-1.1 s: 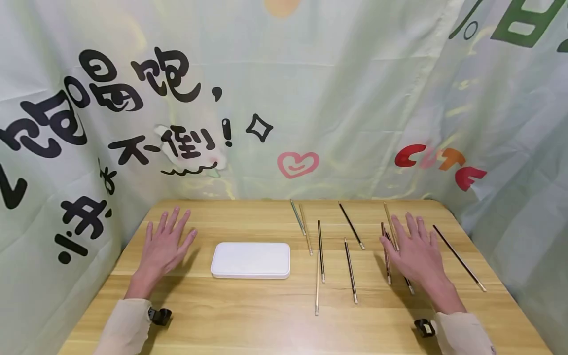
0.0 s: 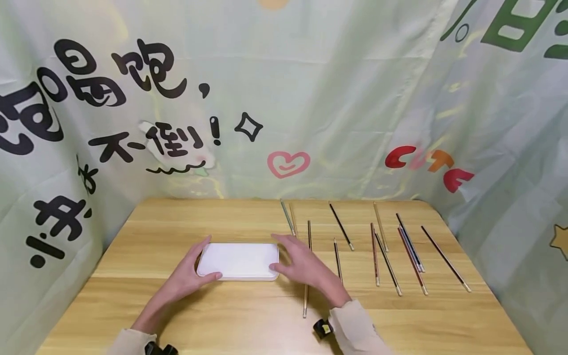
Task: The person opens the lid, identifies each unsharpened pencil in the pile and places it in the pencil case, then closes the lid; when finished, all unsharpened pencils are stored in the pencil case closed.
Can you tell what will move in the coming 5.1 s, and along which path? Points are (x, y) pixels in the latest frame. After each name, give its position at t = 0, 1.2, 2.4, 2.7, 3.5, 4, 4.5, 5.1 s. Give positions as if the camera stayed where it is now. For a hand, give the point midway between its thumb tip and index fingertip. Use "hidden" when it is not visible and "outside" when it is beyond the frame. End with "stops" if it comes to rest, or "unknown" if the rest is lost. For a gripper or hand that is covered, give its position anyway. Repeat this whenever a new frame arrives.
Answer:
white plastic pencil case: (238, 261) (241, 260) (242, 256) (244, 253) stops
right hand: (276, 251) (269, 262) (281, 238) (285, 241) (282, 230) (302, 227) (353, 223) (431, 228)

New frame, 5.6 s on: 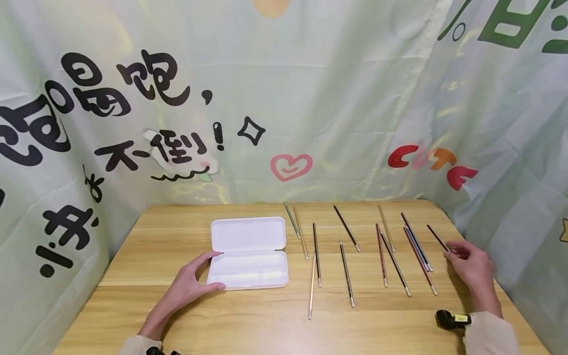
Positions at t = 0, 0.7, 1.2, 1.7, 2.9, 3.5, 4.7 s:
dark blue pencil: (453, 256) (435, 237) (397, 228) (352, 231) (258, 250) (245, 264) (249, 265)
right hand: (456, 248) (439, 236) (401, 228) (360, 235) (274, 253) (258, 263) (370, 223)

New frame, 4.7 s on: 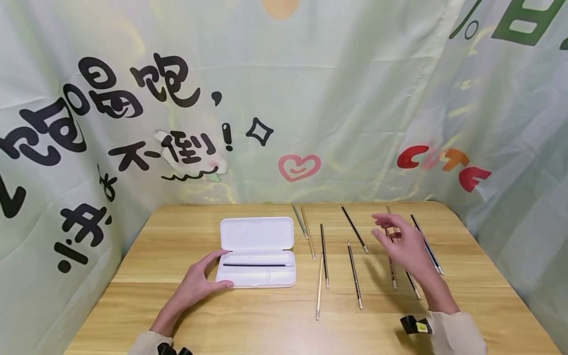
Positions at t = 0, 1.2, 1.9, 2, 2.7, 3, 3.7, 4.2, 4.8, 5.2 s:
dark blue pencil: (427, 244) (428, 244) (410, 229) (406, 228) (351, 233) (328, 243) (282, 251) (258, 256) (257, 261) (256, 261)
right hand: (379, 224) (440, 250) (422, 236) (416, 235) (364, 242) (342, 249) (300, 255) (275, 257) (271, 258) (288, 257)

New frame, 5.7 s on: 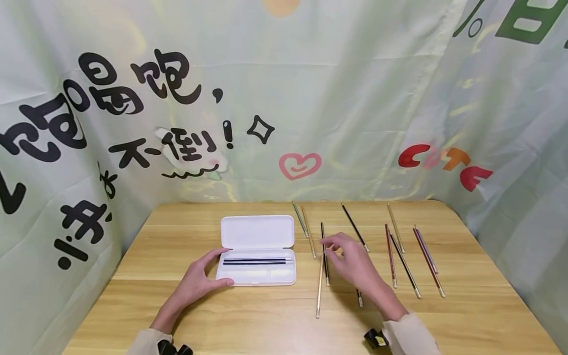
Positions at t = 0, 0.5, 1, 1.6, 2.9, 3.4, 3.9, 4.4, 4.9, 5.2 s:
red striped pencil: (429, 261) (429, 261) (426, 261) (423, 260) (383, 237) (352, 243) (325, 245) (289, 249) (264, 251) (257, 255)
right hand: (328, 249) (375, 239) (413, 239) (426, 254) (387, 238) (357, 245) (330, 248) (297, 253) (274, 254) (265, 257)

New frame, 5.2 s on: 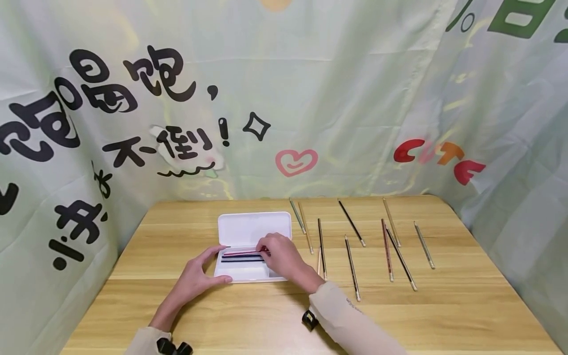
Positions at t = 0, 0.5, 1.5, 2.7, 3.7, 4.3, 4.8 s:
red striped pencil: (387, 249) (387, 249) (387, 249) (385, 250) (365, 240) (337, 241) (310, 245)
right hand: (263, 254) (265, 252) (340, 238) (389, 246) (371, 240) (343, 244) (319, 251)

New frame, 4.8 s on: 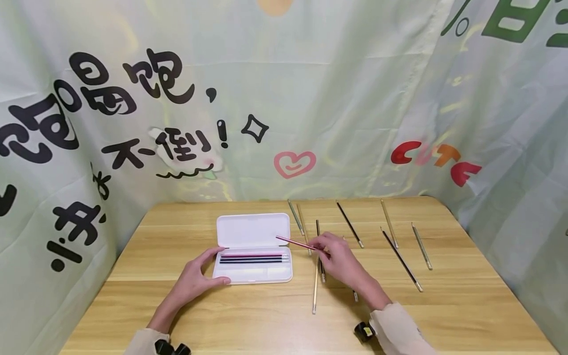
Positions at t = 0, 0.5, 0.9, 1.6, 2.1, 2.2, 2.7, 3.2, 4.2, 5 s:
red striped pencil: (308, 247) (278, 252) (255, 257) stops
black striped pencil: (320, 251) (320, 251) (320, 251) (320, 251) (320, 251) (320, 251) (320, 251) (324, 250) (317, 244) (275, 248)
right hand: (317, 252) (289, 256) (269, 260) (262, 263) (286, 257) (292, 255) (321, 249) (329, 252) (324, 250) (293, 251)

